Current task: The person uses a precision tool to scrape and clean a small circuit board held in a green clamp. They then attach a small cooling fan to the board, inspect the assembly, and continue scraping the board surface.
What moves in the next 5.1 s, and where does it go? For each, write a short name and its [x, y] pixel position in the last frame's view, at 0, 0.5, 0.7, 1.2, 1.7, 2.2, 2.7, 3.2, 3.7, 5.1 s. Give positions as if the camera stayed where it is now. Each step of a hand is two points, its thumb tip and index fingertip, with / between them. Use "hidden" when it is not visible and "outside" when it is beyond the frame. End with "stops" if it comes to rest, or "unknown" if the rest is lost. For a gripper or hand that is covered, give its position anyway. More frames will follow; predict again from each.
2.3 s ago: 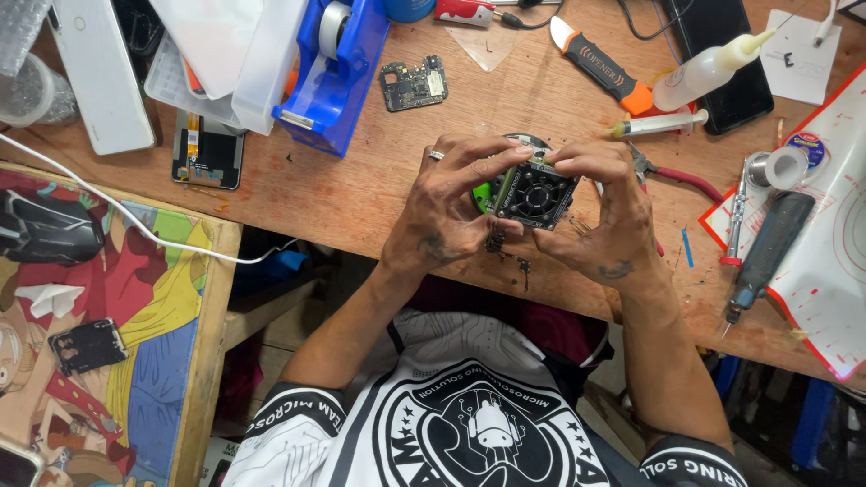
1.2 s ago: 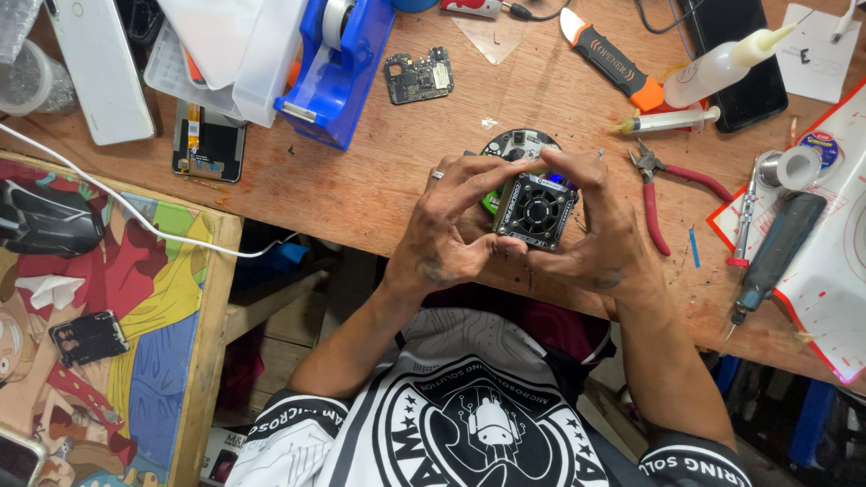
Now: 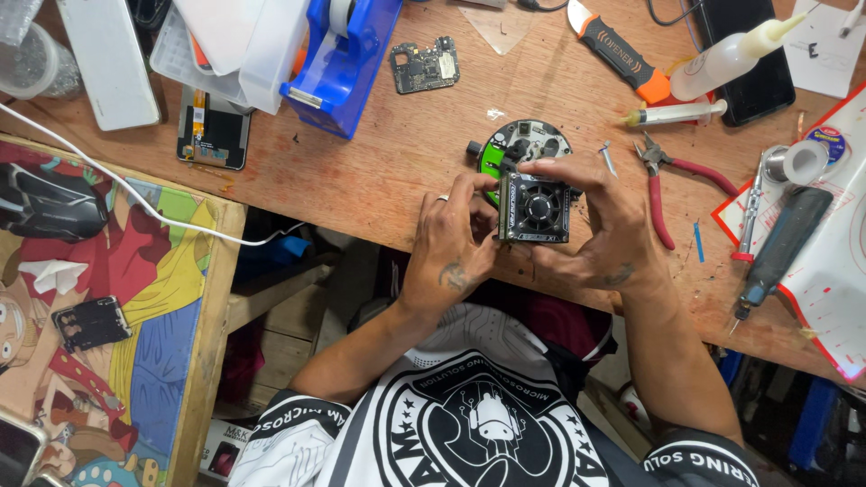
small square cooling fan: [536, 208] [536, 230] [536, 229] [544, 189] [530, 166] [526, 171] [501, 143] [510, 161] [513, 159] [516, 187]
left hand: [510, 229]/[495, 184] [512, 226]/[497, 174] [504, 228]/[497, 175] [507, 231]/[496, 169] [532, 231]/[539, 125] [500, 215]/[534, 134] [502, 189]/[504, 107] [511, 207]/[519, 123] [494, 204]/[518, 119] [492, 230]/[528, 146]
right hand: [522, 246]/[542, 166] [528, 265]/[531, 186] [528, 264]/[533, 182] [521, 225]/[556, 146] [545, 229]/[603, 111] [628, 159]/[644, 120] [614, 145]/[623, 130] [570, 203]/[574, 191] [566, 205]/[575, 189] [513, 263]/[520, 240]

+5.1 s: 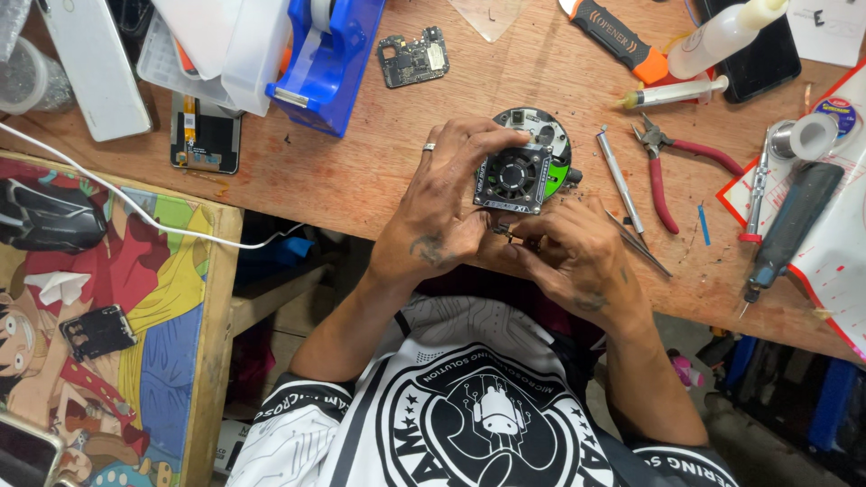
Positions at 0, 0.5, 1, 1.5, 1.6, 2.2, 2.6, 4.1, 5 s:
small square cooling fan: [513, 177] [501, 159] [492, 154] [495, 160] [504, 167] [518, 182] [517, 188] [501, 172] [505, 178]
left hand: [490, 221]/[522, 135] [496, 209]/[507, 119] [492, 202]/[494, 113] [483, 204]/[500, 120] [482, 214]/[506, 128] [498, 225]/[525, 142] [497, 229]/[528, 147] [488, 216]/[509, 134] [481, 222]/[511, 140]
right hand: [515, 254]/[520, 231] [507, 242]/[525, 218] [491, 246]/[518, 229] [501, 247]/[525, 225] [504, 244]/[523, 225] [525, 224]/[543, 200] [526, 209]/[541, 187] [573, 182]/[572, 162] [572, 183]/[577, 167]

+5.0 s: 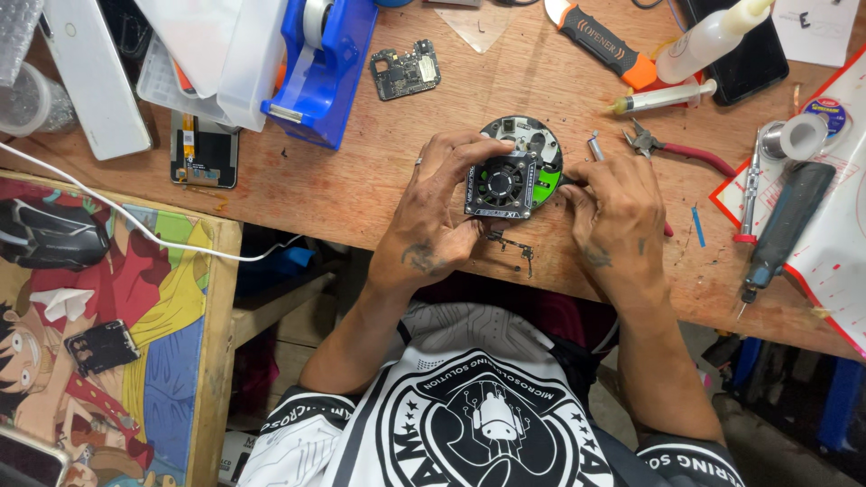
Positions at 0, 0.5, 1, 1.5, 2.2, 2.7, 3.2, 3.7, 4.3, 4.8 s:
small square cooling fan: [499, 184] [501, 187] [496, 182] [497, 182] [467, 160] [470, 164] [475, 176] [469, 173] [486, 187] [468, 154]
long narrow circuit board: [495, 229] [495, 229] [495, 229] [495, 229] [495, 229] [532, 177] [561, 153] [559, 160] [552, 87] [520, 97]
left hand: [476, 228]/[504, 148] [478, 232]/[505, 149] [472, 226]/[501, 145] [479, 226]/[504, 144] [481, 203]/[471, 119] [475, 208]/[472, 124] [482, 220]/[481, 137] [475, 216]/[472, 133] [479, 225]/[492, 148] [487, 196]/[468, 116]
right hand: [566, 187]/[571, 172] [564, 193]/[571, 179] [544, 205]/[567, 171] [551, 197]/[574, 158] [512, 225]/[544, 192] [536, 232]/[550, 217] [611, 160]/[607, 153] [613, 162]/[605, 163] [596, 78]/[595, 79] [583, 78]/[587, 62]

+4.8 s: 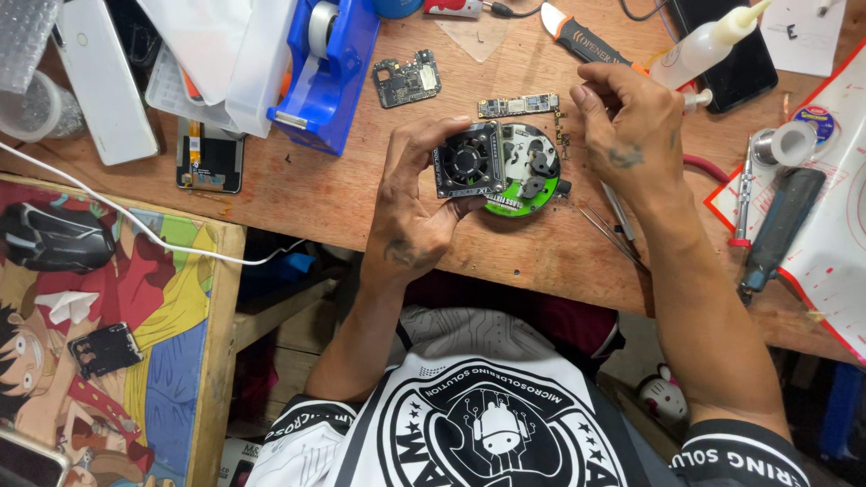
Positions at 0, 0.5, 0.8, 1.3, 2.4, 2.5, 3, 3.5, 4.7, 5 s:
small square cooling fan: [468, 161] [468, 160] [465, 163] [475, 177] [495, 174] [504, 172] [500, 187] [498, 185] [412, 154] [412, 154]
long narrow circuit board: [518, 106] [530, 87] [528, 88] [528, 88] [528, 88] [528, 88] [528, 88] [528, 88] [526, 93] [537, 118]
left hand: [487, 203]/[468, 124] [486, 203]/[466, 121] [480, 204]/[462, 123] [485, 216]/[476, 137] [484, 214]/[480, 132] [509, 223]/[485, 132] [511, 231]/[490, 140] [510, 214]/[477, 141] [441, 183]/[405, 126] [512, 155]/[487, 107]
right hand: [579, 88]/[583, 72] [564, 106]/[561, 99] [509, 138]/[513, 118] [536, 139]/[533, 130] [543, 229]/[532, 129] [533, 227]/[522, 125] [525, 222]/[517, 142] [513, 193]/[529, 144] [554, 100]/[561, 82] [578, 119]/[583, 102]

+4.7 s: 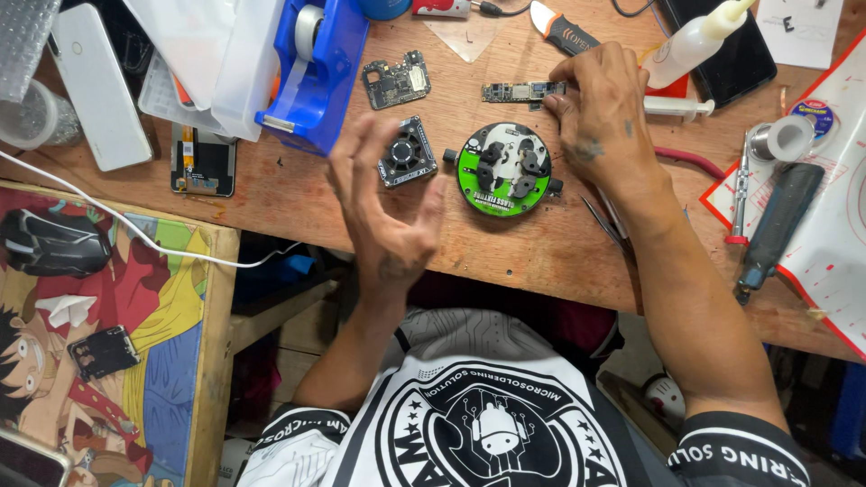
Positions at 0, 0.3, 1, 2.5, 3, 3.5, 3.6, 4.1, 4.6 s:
long narrow circuit board: [522, 92] [532, 116] [516, 196] [525, 214] [524, 220] [522, 222] [523, 221] [519, 219] [516, 216]
left hand: [437, 184]/[399, 127] [507, 154]/[481, 107] [505, 215]/[494, 186] [504, 224]/[501, 202] [504, 239]/[500, 204] [504, 240]/[496, 214] [504, 242]/[496, 215] [502, 239]/[492, 213] [499, 227]/[493, 205]
right hand: [551, 99]/[558, 80] [575, 117]/[579, 100] [570, 199]/[562, 176] [573, 229]/[584, 206] [585, 232]/[587, 209] [580, 243]/[586, 212] [582, 244]/[587, 218] [572, 242]/[586, 212] [566, 236]/[573, 207]

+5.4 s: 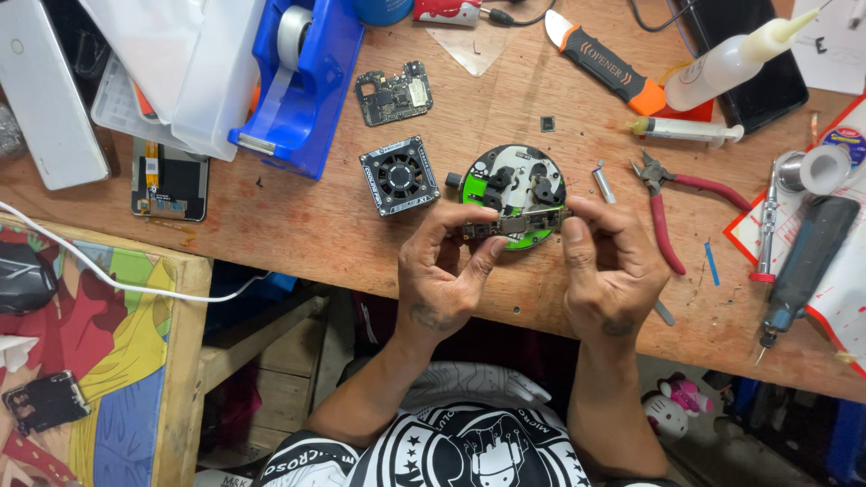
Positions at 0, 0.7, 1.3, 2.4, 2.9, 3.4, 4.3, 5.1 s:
small square cooling fan: [401, 176] [401, 176] [366, 137] stops
long narrow circuit board: [514, 223] [532, 214] [540, 198] [528, 218] [513, 246] [520, 244] [496, 213] [489, 219]
silver precision knife: [604, 184] [604, 184] [604, 184] [604, 184] [604, 184] [604, 184] [607, 201] [585, 283]
left hand: [506, 243]/[492, 214] [503, 228]/[482, 182] [403, 177]/[373, 141] [508, 231]/[497, 200] [492, 218]/[466, 240] [491, 227]/[462, 248] [462, 170]/[447, 187] [479, 228]/[460, 174]
right hand: [568, 222]/[576, 203] [588, 225]/[598, 216] [592, 219]/[607, 212] [602, 233]/[591, 203] [562, 255]/[559, 241] [569, 240]/[580, 211] [610, 225]/[628, 206] [570, 280]/[577, 264]

